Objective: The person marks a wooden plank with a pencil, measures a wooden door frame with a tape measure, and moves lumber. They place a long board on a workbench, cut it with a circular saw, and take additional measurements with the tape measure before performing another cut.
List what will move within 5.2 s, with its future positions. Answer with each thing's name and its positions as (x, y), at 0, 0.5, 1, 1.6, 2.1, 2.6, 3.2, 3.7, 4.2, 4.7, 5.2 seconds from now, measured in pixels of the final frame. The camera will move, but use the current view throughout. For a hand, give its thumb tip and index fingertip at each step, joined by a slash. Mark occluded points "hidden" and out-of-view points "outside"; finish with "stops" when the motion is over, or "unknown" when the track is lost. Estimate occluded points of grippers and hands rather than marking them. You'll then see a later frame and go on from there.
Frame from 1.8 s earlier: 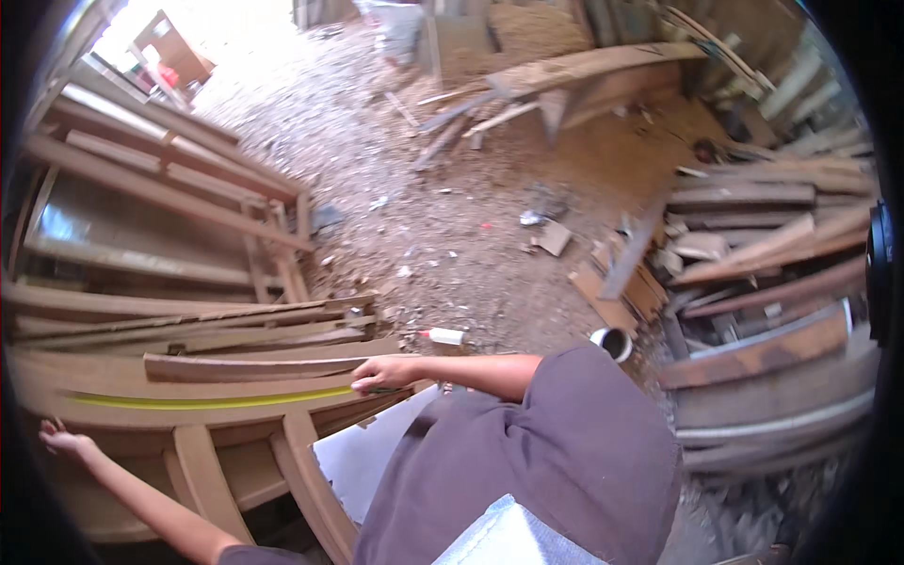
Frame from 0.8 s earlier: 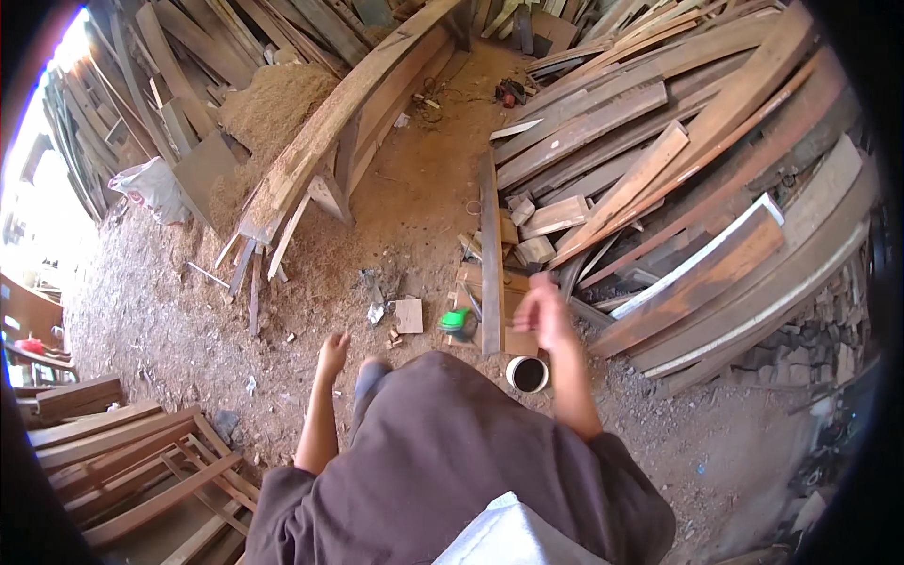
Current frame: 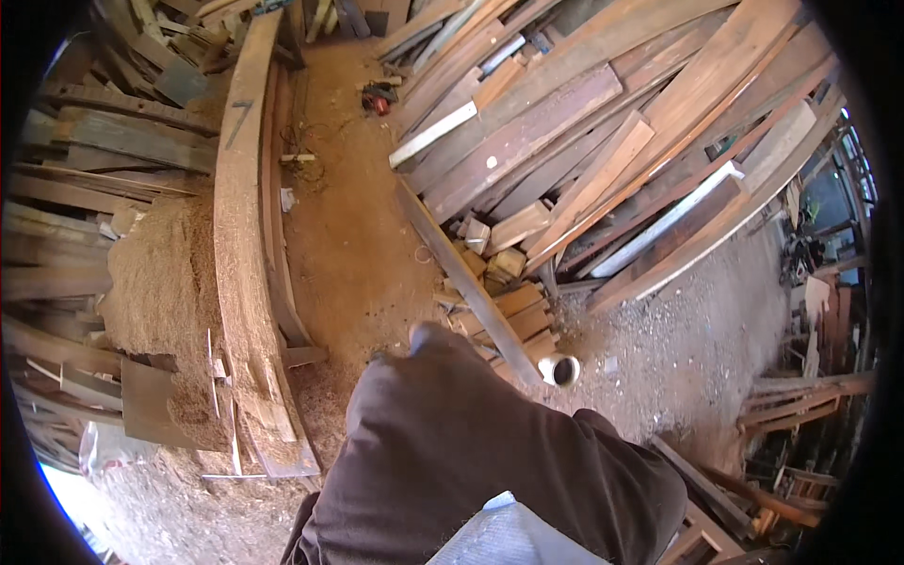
green and black tape measure: (349, 437) (294, 290) hidden hidden (252, 93) (264, 64) stops
long pale wooden board: (572, 73) (572, 73) (572, 73) (572, 73) (572, 73) (572, 73) (614, 70) (633, 54) (643, 34) outside (284, 74)
left hand: (337, 410)/(341, 412) (298, 265)/(294, 275) (264, 192)/(261, 200) (255, 134)/(242, 135) (258, 104)/(245, 107) (270, 71)/(254, 72) (262, 78)/(246, 71) (305, 91)/(294, 76) (401, 88)/(405, 69) (433, 19)/(453, 28) (252, 10)/(270, 16)
right hand: (479, 358)/(480, 363) (428, 214)/(419, 218) (389, 115)/(385, 121) (429, 158)/(432, 165) (401, 145)/(402, 148) (417, 142)/(417, 144) (560, 74)/(596, 95) (550, 71)/(592, 83) (523, 65)/(570, 73) (453, 54)/(484, 46) (420, 159)/(420, 161)

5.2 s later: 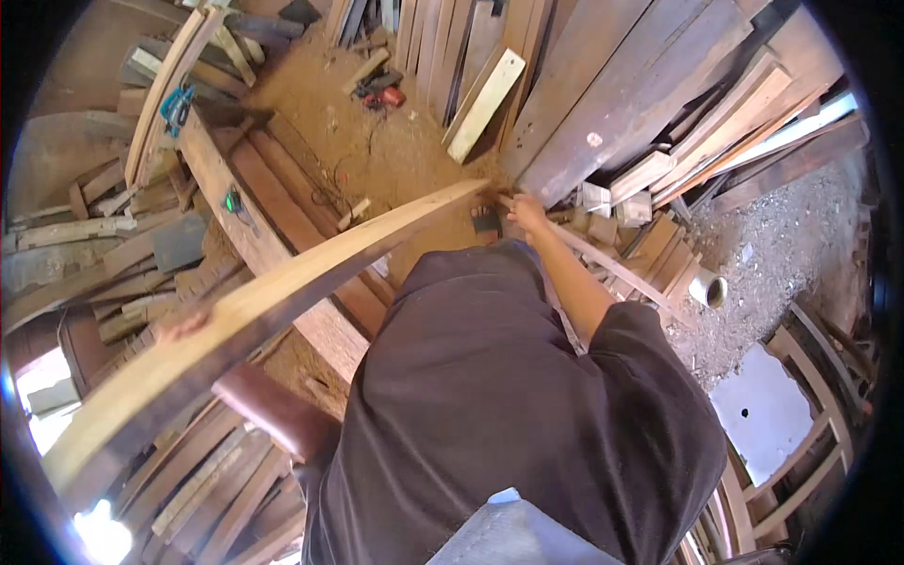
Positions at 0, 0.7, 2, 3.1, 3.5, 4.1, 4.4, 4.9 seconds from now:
long pale wooden board: (290, 290) (399, 379) (405, 338) (372, 364) (392, 359) (400, 372) (389, 363) (389, 363)
left hand: (174, 333)/(194, 299) (299, 483)/(303, 473) (420, 439)/(416, 436) (453, 460)/(436, 464) (455, 455)/(439, 456) (470, 432)/(447, 450) (466, 433)/(447, 448) (461, 442)/(455, 451)
right hand: (511, 198)/(510, 194) (459, 206)/(468, 190) (195, 132)/(201, 131) (245, 305)/(246, 291) (262, 284)/(263, 276) (277, 283)/(290, 267) (333, 230)/(343, 221) (439, 177)/(447, 174)

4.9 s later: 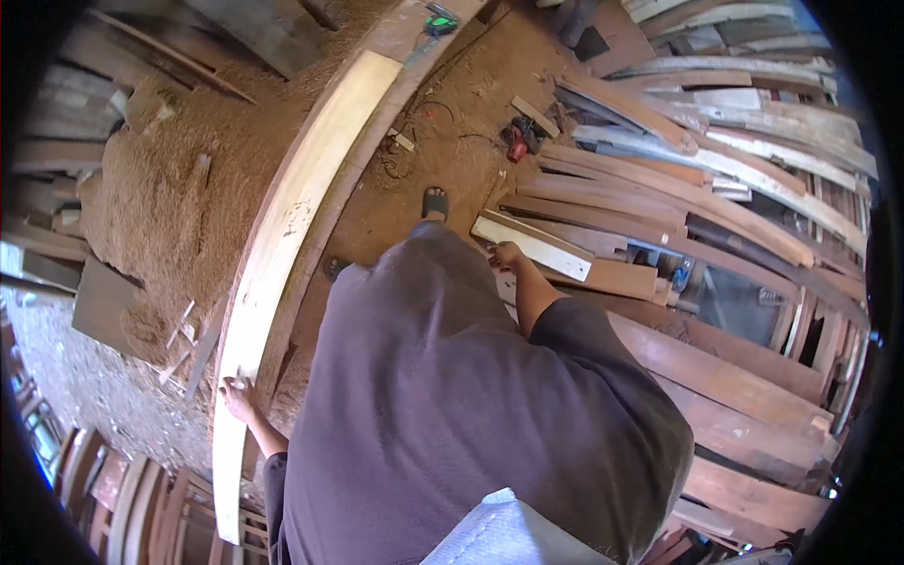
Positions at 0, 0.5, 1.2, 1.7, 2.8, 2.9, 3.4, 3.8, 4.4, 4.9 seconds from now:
long pale wooden board: (282, 240) (282, 240) (282, 240) (282, 240) (282, 240) (282, 240) (282, 240) (286, 250) (260, 222) (276, 220)
small square wood piece: hidden hidden hidden hidden hidden hidden (159, 250) (361, 143) (307, 235) (315, 236)
thin pale wooden stick: (229, 388) (206, 402) (171, 361) (190, 353) stops
left hand: (244, 384)/(228, 383) (219, 387)/(210, 385) (194, 399)/(185, 407) (215, 378)/(211, 389) (220, 380)/(219, 389) (219, 377)/(218, 386) (223, 390)/(223, 401) (249, 361)/(212, 356) (255, 367)/(211, 328) (265, 349)/(225, 319)
right hand: (483, 248)/(484, 251) (519, 204)/(519, 209) (421, 159)/(420, 159) (208, 287)/(206, 282) (197, 315)/(197, 318) (186, 308)/(184, 312) (179, 238)/(187, 226) (391, 152)/(392, 137) (334, 230)/(324, 220) (412, 211)/(409, 204)

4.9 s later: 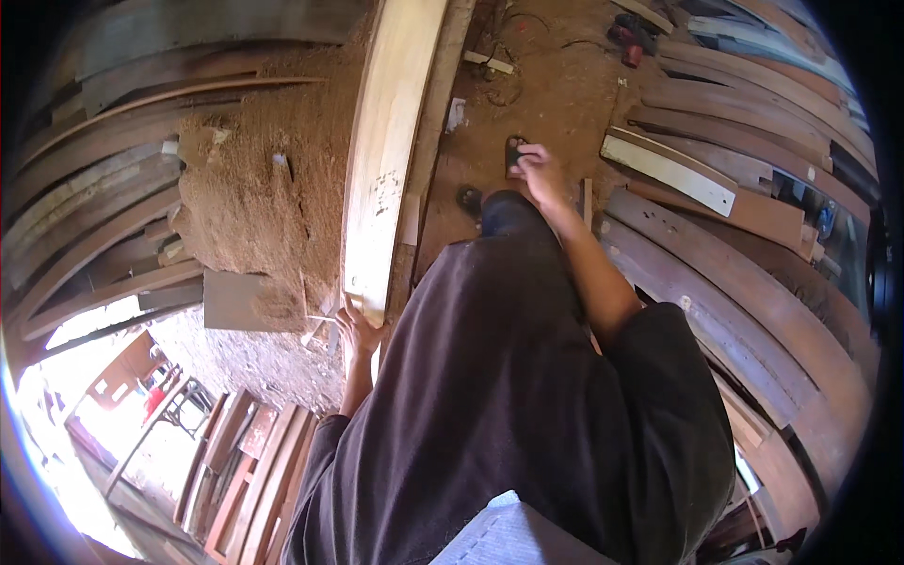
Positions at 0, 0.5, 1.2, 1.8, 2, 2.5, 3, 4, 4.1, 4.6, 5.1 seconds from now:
long pale wooden board: (379, 191) (364, 151) (382, 66) (382, 79) (386, 69) (402, 73) (382, 202) (369, 210) (373, 212) (385, 218) (372, 218)
red circular saw: (630, 40) (630, 40) (633, 47) (636, 54) (637, 56) (620, 44) (632, 95) (649, 155) (621, 163) (481, 232) (491, 244)
left hand: (389, 317)/(345, 296) (357, 248)/(314, 246) (385, 53)/(348, 63) (383, 58)/(362, 87) (389, 51)/(364, 72) (385, 70)/(332, 78) (395, 281)/(358, 239) (386, 278)/(354, 235) (391, 276)/(358, 234) (401, 259)/(368, 220) (390, 268)/(358, 220)
right hand: (521, 160)/(518, 151) (600, 124)/(599, 118) (612, 60)/(608, 52) (614, 54)/(606, 44) (623, 48)/(616, 38) (638, 50)/(637, 48) (657, 103)/(655, 90) (670, 166)/(675, 151) (641, 178)/(648, 160) (515, 237)/(521, 217) (512, 252)/(516, 230)

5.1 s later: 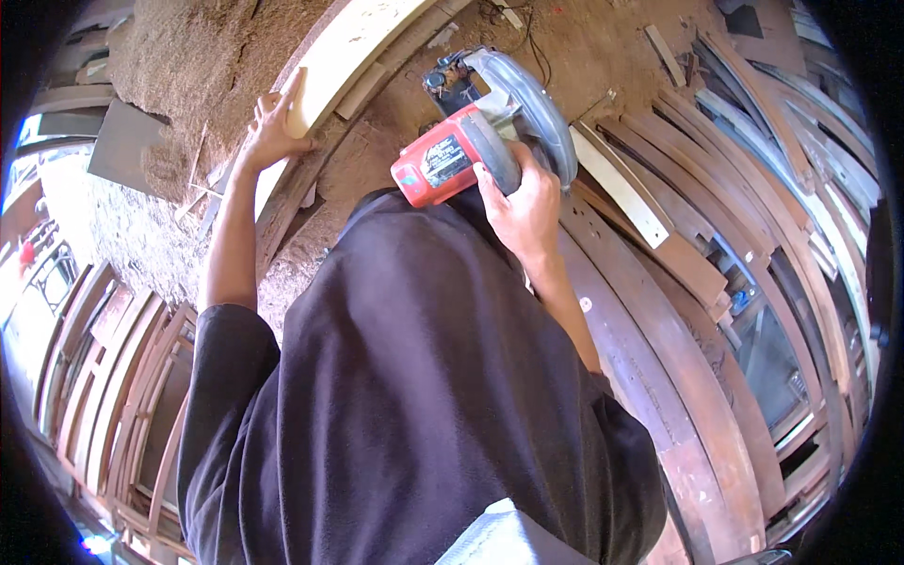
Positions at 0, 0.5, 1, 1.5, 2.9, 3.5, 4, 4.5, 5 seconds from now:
long pale wooden board: (318, 78) (337, 80) (340, 100) (348, 95) (347, 108) (344, 113) (345, 116) (342, 115) (333, 112)
red circular saw: (484, 134) (477, 134) (442, 133) (432, 120) (413, 119) (403, 108) (396, 99) (379, 93) (362, 81)
left hand: (309, 143)/(302, 73) (331, 141)/(310, 79) (324, 174)/(274, 131) (346, 154)/(287, 110) (343, 159)/(290, 118) stops
right hand: (483, 164)/(497, 144) (469, 169)/(487, 150) (440, 169)/(455, 144) (442, 166)/(458, 147) (424, 158)/(444, 153) (417, 146)/(436, 143) (413, 136)/(433, 136) (395, 124)/(415, 122) (373, 115)/(387, 102)

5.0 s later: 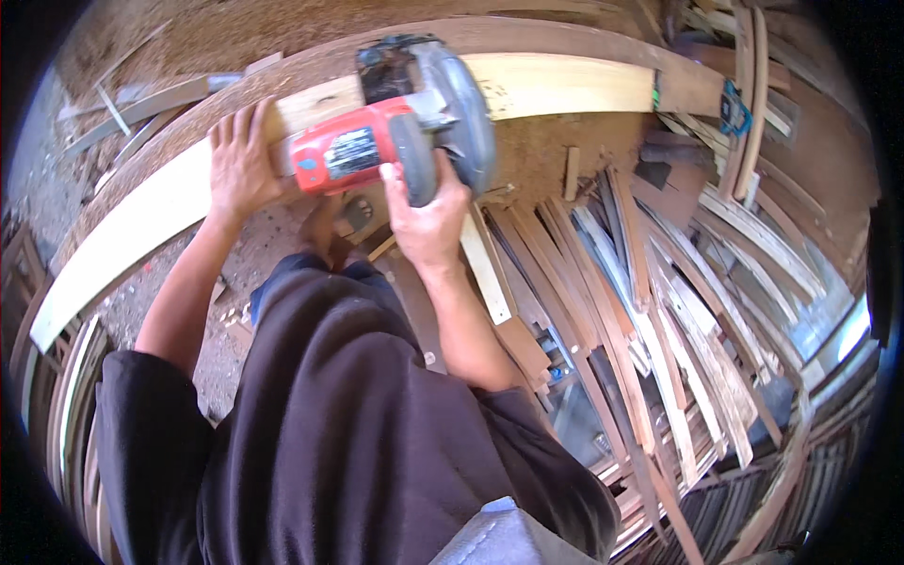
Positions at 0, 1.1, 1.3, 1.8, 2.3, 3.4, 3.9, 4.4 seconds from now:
long pale wooden board: (314, 110) (293, 151) (294, 155) (289, 154) (290, 149) (270, 143) (271, 133) (273, 127)
red circular saw: (398, 124) (396, 97) (396, 95) (392, 88) (388, 82) (390, 67) (383, 38) (541, 119)
left hand: (296, 167)/(267, 95) (282, 166)/(266, 95) (282, 167)/(265, 93) (284, 166)/(263, 93) (282, 164)/(257, 94) (279, 163)/(243, 95) (284, 157)/(250, 90) (272, 157)/(239, 89)
right hand: (390, 167)/(406, 160) (375, 126)/(392, 118) (375, 124)/(391, 113) (372, 118)/(389, 107) (368, 114)/(393, 79) (336, 102)/(365, 67) (324, 61)/(358, 21) (518, 145)/(537, 117)

